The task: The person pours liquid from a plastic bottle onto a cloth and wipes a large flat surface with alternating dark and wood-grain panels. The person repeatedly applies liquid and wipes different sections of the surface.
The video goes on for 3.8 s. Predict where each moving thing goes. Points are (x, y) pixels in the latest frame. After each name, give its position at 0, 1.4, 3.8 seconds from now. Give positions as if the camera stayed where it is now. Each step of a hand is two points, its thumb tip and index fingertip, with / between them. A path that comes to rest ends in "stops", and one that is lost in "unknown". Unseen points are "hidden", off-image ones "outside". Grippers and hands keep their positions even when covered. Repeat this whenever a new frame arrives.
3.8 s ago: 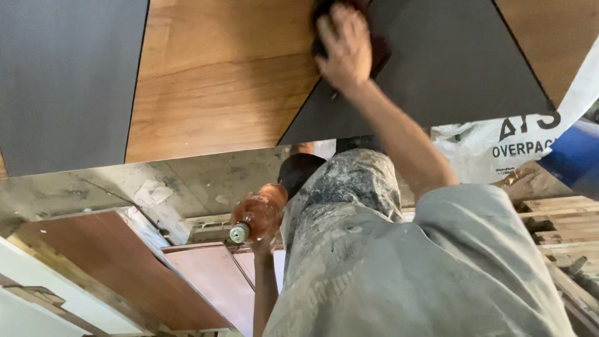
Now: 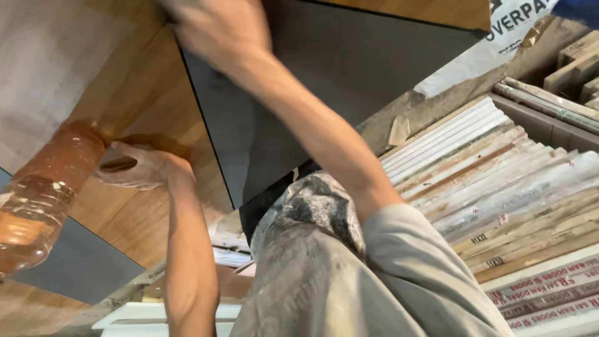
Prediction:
left hand: (116, 141)/(97, 169) (88, 146)/(79, 172) (112, 177)/(93, 194)

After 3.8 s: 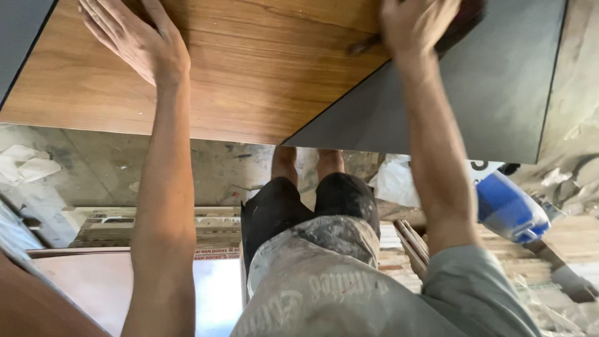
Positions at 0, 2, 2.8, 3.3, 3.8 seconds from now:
dark maroon cloth: hidden (473, 42) (498, 47) (494, 90) (493, 80)
left hand: outside (36, 15)/outside (40, 1)/outside (48, 11)/outside (44, 14)/outside

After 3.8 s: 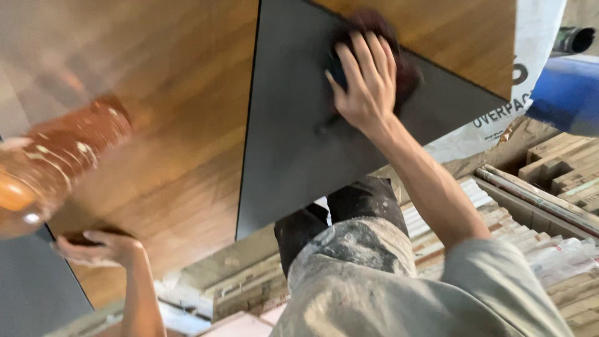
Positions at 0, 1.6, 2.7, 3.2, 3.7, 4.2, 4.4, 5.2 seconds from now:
dark maroon cloth: (373, 64) (268, 29) (313, 91) (329, 113) (327, 136) (325, 156) (404, 104) (291, 228)
left hand: (84, 233)/(60, 238) (88, 226)/(67, 226) (63, 237)/(41, 238) (71, 237)/(47, 239) (77, 234)/(54, 237) (77, 231)/(54, 235) (78, 230)/(54, 233) (275, 265)/(257, 220)
right hand: (333, 77)/(342, 49) (240, 60)/(237, 18) unknown

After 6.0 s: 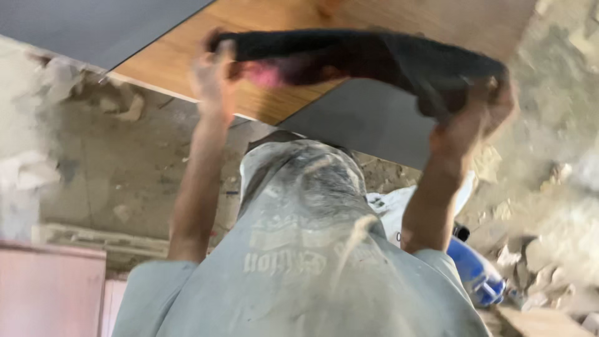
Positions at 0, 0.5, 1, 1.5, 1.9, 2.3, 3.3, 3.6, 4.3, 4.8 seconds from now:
dark maroon cloth: (360, 58) (419, 106) (408, 105) (487, 79) (375, 111) (365, 104) (361, 107) (361, 101) (348, 83) (346, 114)
left hand: (241, 47)/(239, 35) (385, 106)/(408, 21) (405, 69)/(440, 60) (425, 52)/(463, 60) (337, 117)/(348, 116) (347, 82)/(338, 56) (343, 81)/(319, 56) (347, 89)/(328, 78) (346, 90)/(345, 80) (347, 100)/(337, 84)
right hand: (488, 90)/(492, 68) (418, 84)/(420, 61) (453, 124)/(454, 107) (540, 151)/(531, 139) (400, 164)/(402, 153) (397, 130)/(405, 129) (390, 120)/(397, 125) (384, 107)/(391, 110) (361, 113)/(361, 106) (365, 113)/(344, 97)

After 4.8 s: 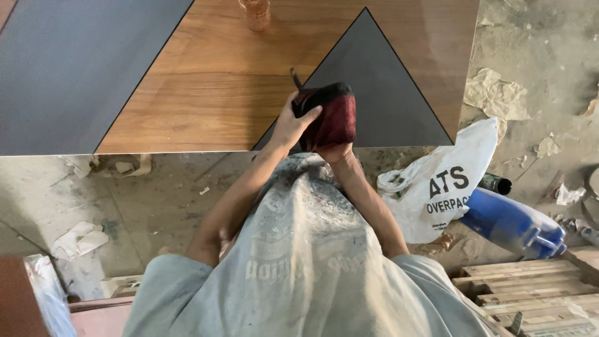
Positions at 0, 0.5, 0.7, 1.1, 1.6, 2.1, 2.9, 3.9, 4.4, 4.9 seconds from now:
plastic bottle of amber liquid: (256, 9) (256, 9) outside (313, 69) (270, 76) (267, 67) (277, 96) (232, 101) (232, 101) (200, 115)
dark maroon cloth: (327, 116) (360, 100) (375, 94) (370, 104) (339, 116) (328, 117) (328, 127) hidden (294, 144) hidden
left hand: (320, 105)/(309, 90) (265, 24)/outside (273, 6)/outside (311, 94)/(325, 53) (278, 89)/(308, 69) (285, 78)/(307, 64) (282, 108)/(291, 73) (226, 107)/(227, 86) (220, 94)/(237, 88) (217, 119)/(213, 105)
right hand: (346, 108)/(321, 98) (394, 91)/(365, 71) (418, 88)/(383, 64) (409, 105)/(379, 83) (376, 113)/(344, 95) (367, 113)/(329, 98) (366, 121)/(335, 107) unknown

